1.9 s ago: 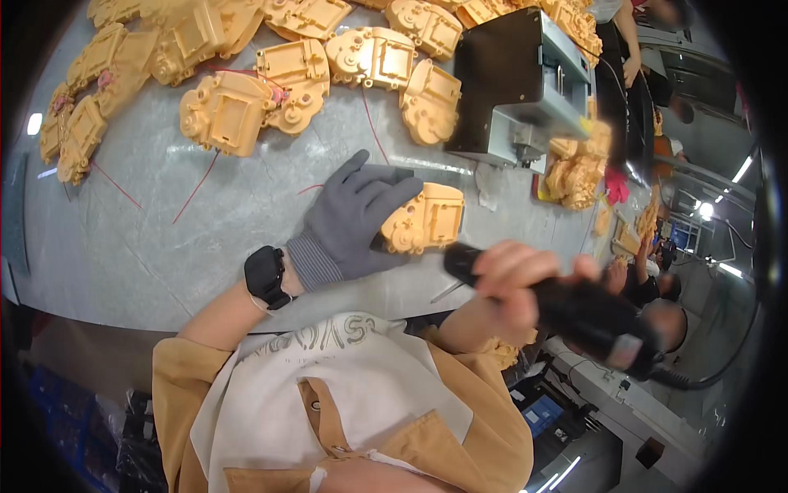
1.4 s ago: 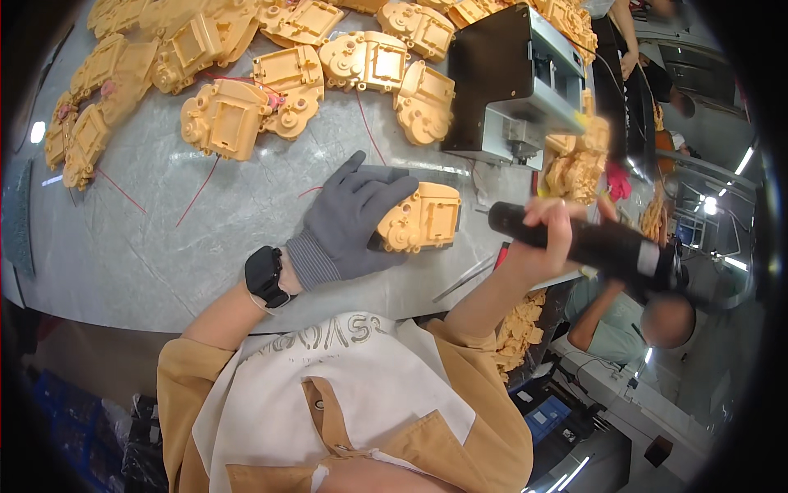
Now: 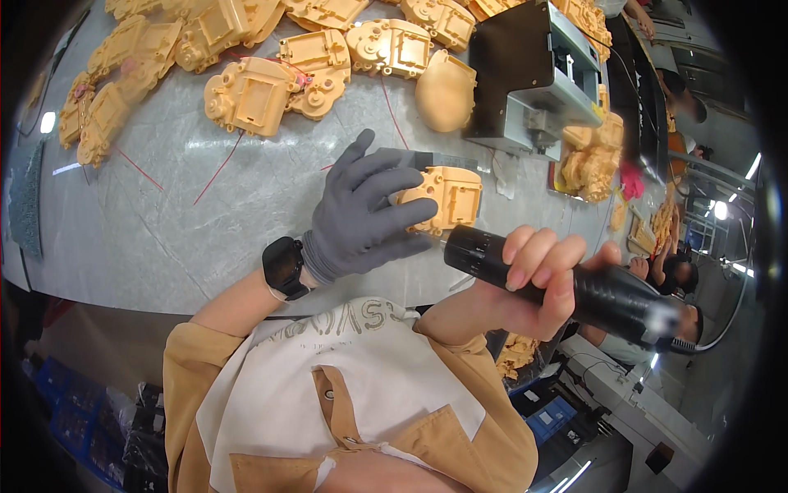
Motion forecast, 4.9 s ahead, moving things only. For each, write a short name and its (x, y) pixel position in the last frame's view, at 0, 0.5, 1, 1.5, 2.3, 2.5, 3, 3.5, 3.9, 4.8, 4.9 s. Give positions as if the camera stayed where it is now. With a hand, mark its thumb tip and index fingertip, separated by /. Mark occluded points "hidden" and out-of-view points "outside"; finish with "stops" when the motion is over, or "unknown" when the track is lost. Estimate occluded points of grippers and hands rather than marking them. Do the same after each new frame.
black electric screwdriver: (566, 286) (555, 280) (553, 292) (558, 284) (551, 284) (583, 266) (576, 218) (574, 235) (554, 227) (554, 268) (554, 278)
left hand: (416, 242)/(429, 211) (405, 229)/(410, 214) (405, 222)/(406, 213) (409, 231)/(420, 211) (409, 234)/(414, 200) (423, 232)/(417, 158) (417, 232)/(416, 170) (423, 239)/(417, 169) (407, 235)/(415, 201) (390, 201)/(399, 192) (382, 186)/(409, 201)
right hand: (566, 286)/(624, 238) (553, 281)/(614, 226) (549, 286)/(617, 245) (566, 282)/(624, 243) (535, 276)/(609, 226) (577, 248)/(641, 223) (553, 185)/(607, 166) (575, 221)/(630, 190) (558, 228)/(606, 166) (590, 288)/(636, 233) (595, 309)/(644, 247)

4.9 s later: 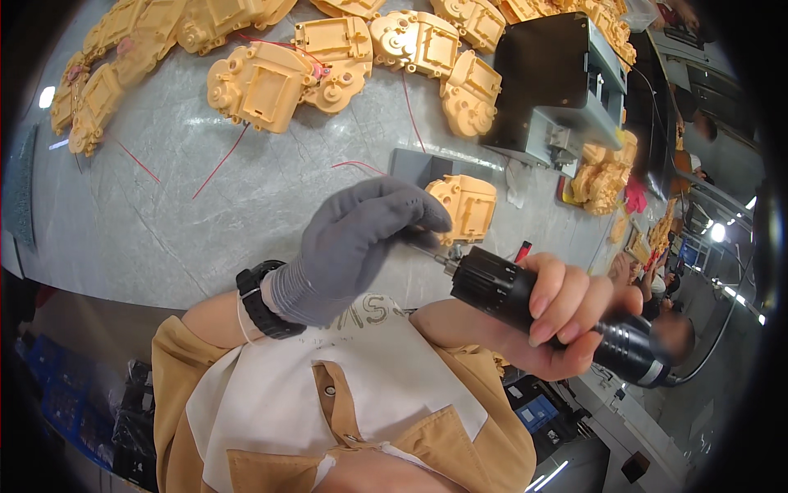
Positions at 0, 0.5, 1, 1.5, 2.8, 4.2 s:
black electric screwdriver: (564, 313) (558, 359) (557, 365) (558, 361) (591, 273) (603, 346)
left hand: (402, 201)/(428, 219) (402, 217)/(442, 232) (413, 227)/(452, 247) (408, 225)/(445, 239) (430, 234)/(427, 166) (455, 207)/(456, 153)
right hand: (599, 350)/(652, 295) (590, 407)/(651, 361) (584, 411)/(646, 369) (586, 409)/(645, 366) (575, 241)/(642, 224) (623, 356)/(650, 331)

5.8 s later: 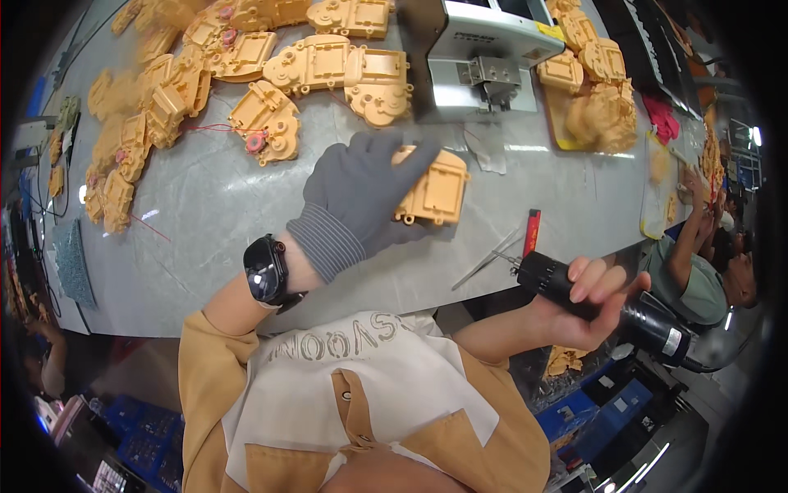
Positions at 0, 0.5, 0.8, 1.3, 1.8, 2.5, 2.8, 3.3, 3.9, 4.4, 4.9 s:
black electric screwdriver: (603, 308) (598, 315) (551, 308) (534, 299) (530, 307) (519, 361) (525, 359) (537, 349) (546, 341) (556, 311) (541, 296)
left hand: (408, 228)/(439, 144) (436, 231)/(435, 153) (415, 343)/(437, 291) (411, 308)/(420, 282) (408, 286)/(415, 261) (378, 274)/(381, 264) (378, 278)/(378, 267) (382, 278)/(384, 264) (389, 280)/(379, 245) (410, 234)/(436, 180) (409, 237)/(429, 183)
right hand: (621, 300)/(650, 267) (622, 337)/(668, 280) (598, 343)/(645, 273) (584, 328)/(637, 238) (575, 342)/(642, 259) (545, 420)/(657, 337) (546, 402)/(662, 322) (575, 393)/(663, 310) (582, 372)/(667, 296) (548, 292)/(629, 252) (515, 274)/(600, 242)

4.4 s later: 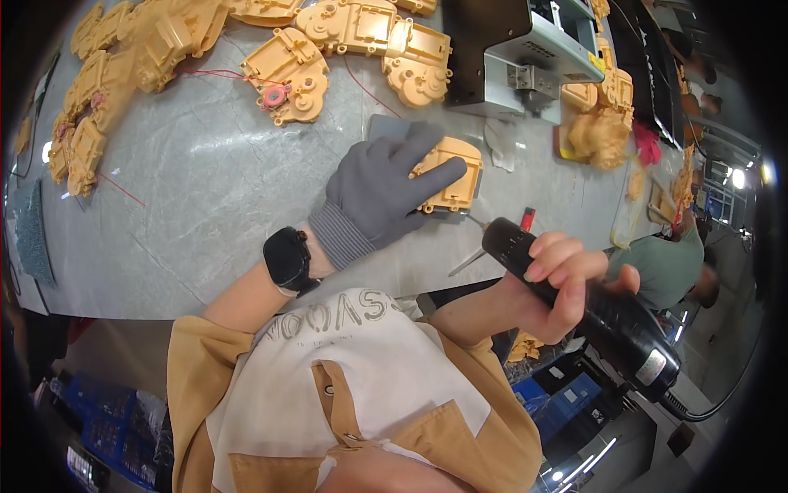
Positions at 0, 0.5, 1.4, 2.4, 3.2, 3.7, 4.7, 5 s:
black electric screwdriver: (581, 306) (571, 292) (595, 272) (542, 270) (533, 345) (528, 352) (505, 314) (499, 308)
orange plastic gearbox housing: (441, 175) (437, 175) (420, 183) (395, 176) (395, 176) (395, 176) (404, 176) (406, 176)
left hand: (418, 216)/(458, 167) (417, 220)/(452, 169) (401, 218)/(413, 162) (389, 279)/(401, 227) (347, 263)/(359, 258) (343, 245)/(362, 245) (384, 223)/(395, 167) (383, 223)/(397, 165)
right hand: (577, 289)/(642, 264) (552, 272)/(621, 253) (574, 234)/(641, 213) (556, 288)/(626, 198) (581, 404)/(677, 332) (564, 416)/(678, 342) (470, 292)/(582, 258) (437, 276)/(539, 256)

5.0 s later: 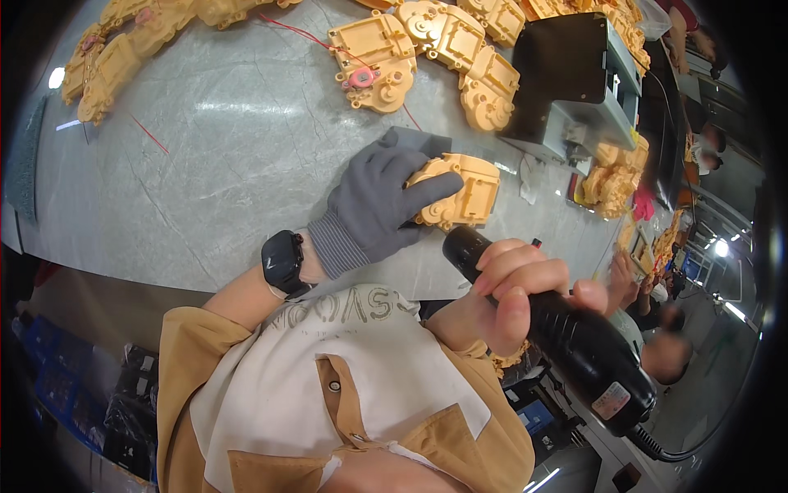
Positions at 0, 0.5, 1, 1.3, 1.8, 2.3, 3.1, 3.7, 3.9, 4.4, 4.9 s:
black electric screwdriver: (554, 323) (547, 327) (651, 226) (597, 313) (656, 205) (614, 282) (600, 241) (582, 298) (586, 308) (577, 318) (574, 296)
orange plastic gearbox housing: (454, 190) (453, 192) (455, 190) (451, 191) (452, 195) (451, 193) (450, 193) (145, 314) hidden hidden hidden
orange plastic gearbox housing with pink wheel: (373, 62) (373, 62) (373, 62) (373, 62) (373, 62) (373, 62) (373, 62) (373, 62) (373, 62) (422, 74) (476, 219)
left hand: (418, 229)/(454, 179) (419, 229)/(451, 182) (427, 227)/(450, 178) (426, 226)/(437, 154) (427, 228)/(438, 152) (426, 226)/(439, 150) (431, 209)/(437, 140) (130, 316)/(138, 293) (141, 268)/(137, 234) (408, 96)/(424, 56) (412, 305)/(441, 243)
right hand: (502, 291)/(591, 288) (461, 265)/(558, 263) (646, 187)/(678, 204) (595, 289)/(652, 275) (652, 166)/(677, 178) (583, 248)/(662, 217) (553, 202)/(623, 199) (603, 300)/(626, 283) (600, 299)/(627, 281) (588, 309)/(614, 291) (581, 283)/(602, 265)

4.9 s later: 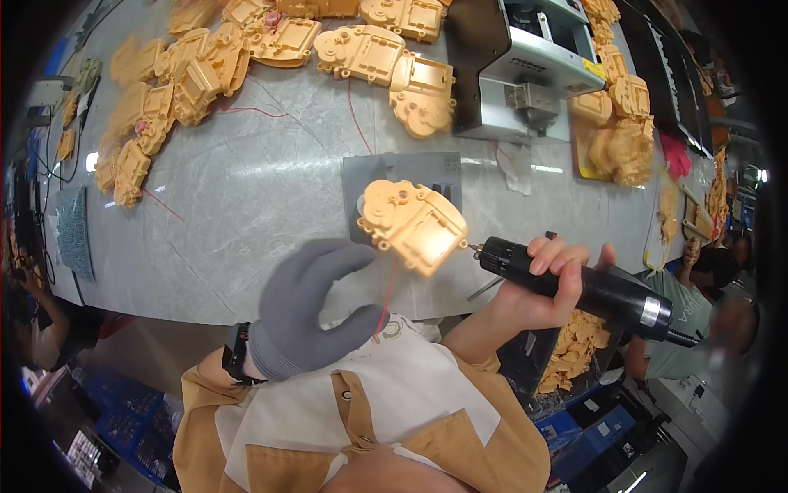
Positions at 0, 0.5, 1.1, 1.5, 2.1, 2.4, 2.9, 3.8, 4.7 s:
black electric screwdriver: (576, 285) (579, 293) (590, 310) (662, 147) (558, 317) (544, 270) (612, 276) (645, 105) (642, 140)
orange plastic gearbox housing with pink wheel: (412, 226) (420, 211) (426, 182) (411, 202) (414, 203) (412, 202) (411, 206) (414, 201) (410, 200)
left hand: (368, 320)/(370, 257) (406, 249)/(432, 169) (430, 250)/(448, 168) (391, 237)/(395, 171) (396, 241)/(394, 174) stops
right hand: (576, 267)/(610, 238) (581, 276)/(613, 248) (602, 287)/(640, 263) (622, 88)/(671, 93) (516, 288)/(620, 246) (488, 234)/(595, 201) (589, 231)/(662, 208) (593, 67)/(635, 63) (595, 106)/(640, 105)

